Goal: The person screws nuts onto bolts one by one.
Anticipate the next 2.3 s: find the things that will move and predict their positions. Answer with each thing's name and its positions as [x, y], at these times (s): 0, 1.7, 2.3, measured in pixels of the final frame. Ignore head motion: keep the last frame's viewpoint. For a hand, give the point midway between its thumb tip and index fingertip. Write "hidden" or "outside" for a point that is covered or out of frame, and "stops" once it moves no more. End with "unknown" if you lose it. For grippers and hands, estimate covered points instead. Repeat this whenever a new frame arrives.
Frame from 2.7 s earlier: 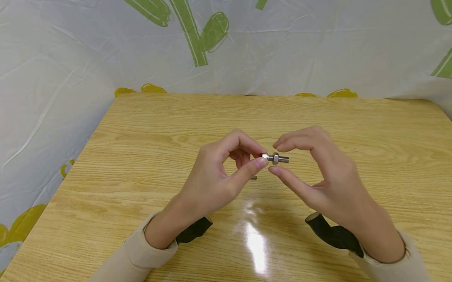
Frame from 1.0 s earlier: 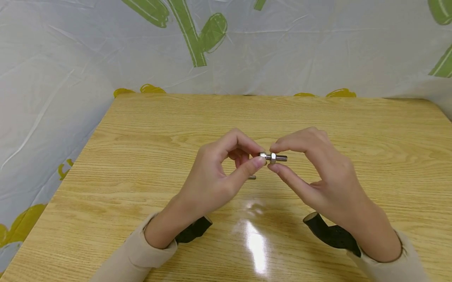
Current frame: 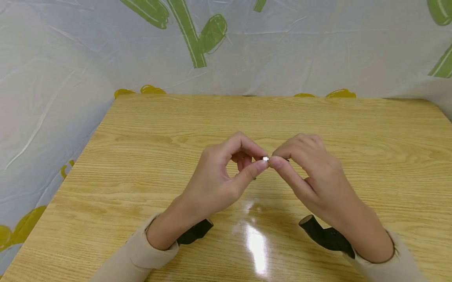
silver hex bolt: [266, 159] hidden [278, 160]

